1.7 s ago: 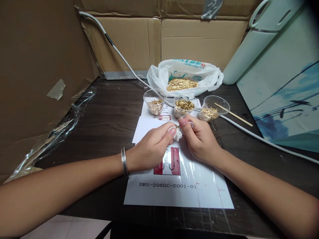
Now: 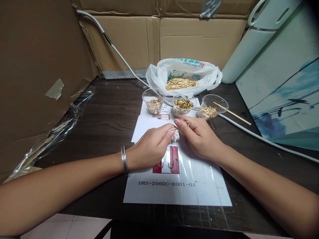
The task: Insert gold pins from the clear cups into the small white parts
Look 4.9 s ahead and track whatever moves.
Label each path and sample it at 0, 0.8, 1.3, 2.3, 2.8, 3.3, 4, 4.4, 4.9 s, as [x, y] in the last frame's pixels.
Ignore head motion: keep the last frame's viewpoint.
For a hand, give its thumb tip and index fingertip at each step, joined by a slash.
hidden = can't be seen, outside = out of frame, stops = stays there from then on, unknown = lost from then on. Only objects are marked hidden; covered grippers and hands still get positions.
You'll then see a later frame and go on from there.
small white plastic part: [175, 135] [175, 137] [175, 137] [175, 137] [174, 137] [172, 132] [171, 125] [172, 123] [171, 122]
gold pin: hidden hidden hidden hidden hidden [172, 125] [176, 123] stops
left hand: [175, 131]/[170, 142] [175, 131]/[170, 142] [175, 131]/[171, 142] [175, 131]/[171, 142] [175, 131]/[170, 143] [174, 127]/[168, 140] [177, 128]/[177, 127] [176, 127]/[175, 124] [175, 125]/[174, 127]
right hand: [176, 122]/[187, 135] [174, 123]/[185, 135] [174, 123]/[185, 136] [174, 124]/[187, 137] [174, 123]/[184, 136] [177, 126]/[175, 125] [183, 122]/[182, 124] stops

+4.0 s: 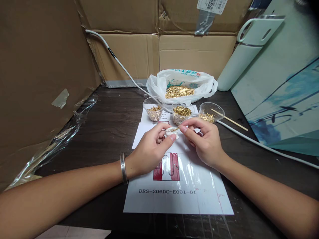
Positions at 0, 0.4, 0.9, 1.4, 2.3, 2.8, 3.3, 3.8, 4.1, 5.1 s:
left hand: [177, 135]/[177, 133] [176, 134]/[175, 131] [175, 132]/[174, 134] [172, 130]/[176, 133] [176, 133]/[176, 134] [175, 133]/[175, 136] [177, 134]/[175, 137] [176, 135]/[174, 137] [176, 134]/[175, 136] [175, 132]/[172, 133]
right hand: [182, 129]/[182, 130] [183, 126]/[183, 129] [182, 128]/[182, 129] [181, 130]/[180, 129] [180, 130]/[179, 134] [179, 130]/[178, 134] [178, 134]/[178, 134] stops

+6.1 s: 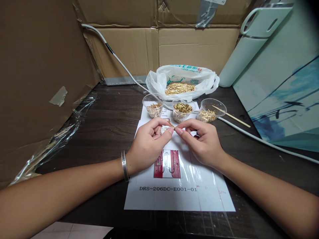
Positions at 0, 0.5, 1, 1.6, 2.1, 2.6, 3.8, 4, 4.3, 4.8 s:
right hand: [178, 131]/[177, 133] [178, 130]/[178, 131] [178, 130]/[177, 132] [177, 131]/[177, 134] [177, 131]/[177, 133] [178, 130]/[177, 131] [176, 130]/[177, 132] [177, 129]/[176, 131] [184, 129]/[177, 129] [182, 122]/[177, 129]

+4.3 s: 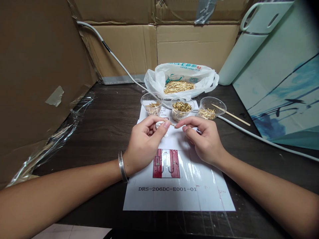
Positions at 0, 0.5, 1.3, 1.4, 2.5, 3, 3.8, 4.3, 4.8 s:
right hand: [183, 128]/[176, 129] [181, 122]/[176, 129] [177, 130]/[174, 129] [177, 129]/[174, 128] [177, 129]/[174, 131] [176, 128]/[175, 131] [178, 127]/[176, 130] [176, 129]/[174, 130] [180, 125]/[176, 126]

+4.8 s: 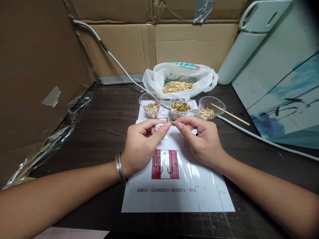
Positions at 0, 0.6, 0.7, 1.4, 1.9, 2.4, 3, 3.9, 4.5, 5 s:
small white plastic part: [159, 127] [158, 127] [158, 126] [159, 126] [161, 128] [162, 128] [164, 130] stops
left hand: [171, 127]/[169, 126] [169, 126]/[171, 125] [169, 126]/[170, 124] [169, 126]/[172, 124] [171, 128]/[173, 129] [172, 128]/[172, 130] [175, 131]/[176, 131] [175, 131]/[175, 132] [174, 133]/[175, 134] [174, 133]/[175, 135]
right hand: [179, 125]/[175, 126] [177, 128]/[174, 129] [177, 128]/[174, 129] [177, 128]/[175, 129] [177, 126]/[175, 129] [178, 127]/[176, 126] [175, 127]/[172, 124] [176, 129]/[173, 129] [178, 130]/[173, 128] [177, 132]/[172, 130]

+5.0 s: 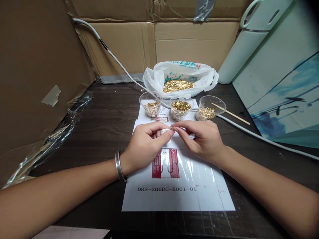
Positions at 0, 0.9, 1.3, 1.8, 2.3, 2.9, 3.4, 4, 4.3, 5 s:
left hand: [174, 133]/[175, 134] [174, 134]/[171, 139] [174, 134]/[171, 138] [172, 135]/[171, 138] [172, 135]/[171, 139] [175, 133]/[175, 136] stops
right hand: [177, 131]/[173, 130] [179, 135]/[174, 133] [180, 135]/[174, 130] [180, 136]/[175, 133] [179, 136]/[175, 134] [179, 127]/[176, 126] [177, 130]/[175, 128] [177, 129]/[175, 128] [177, 130]/[176, 129] [178, 126]/[177, 124]

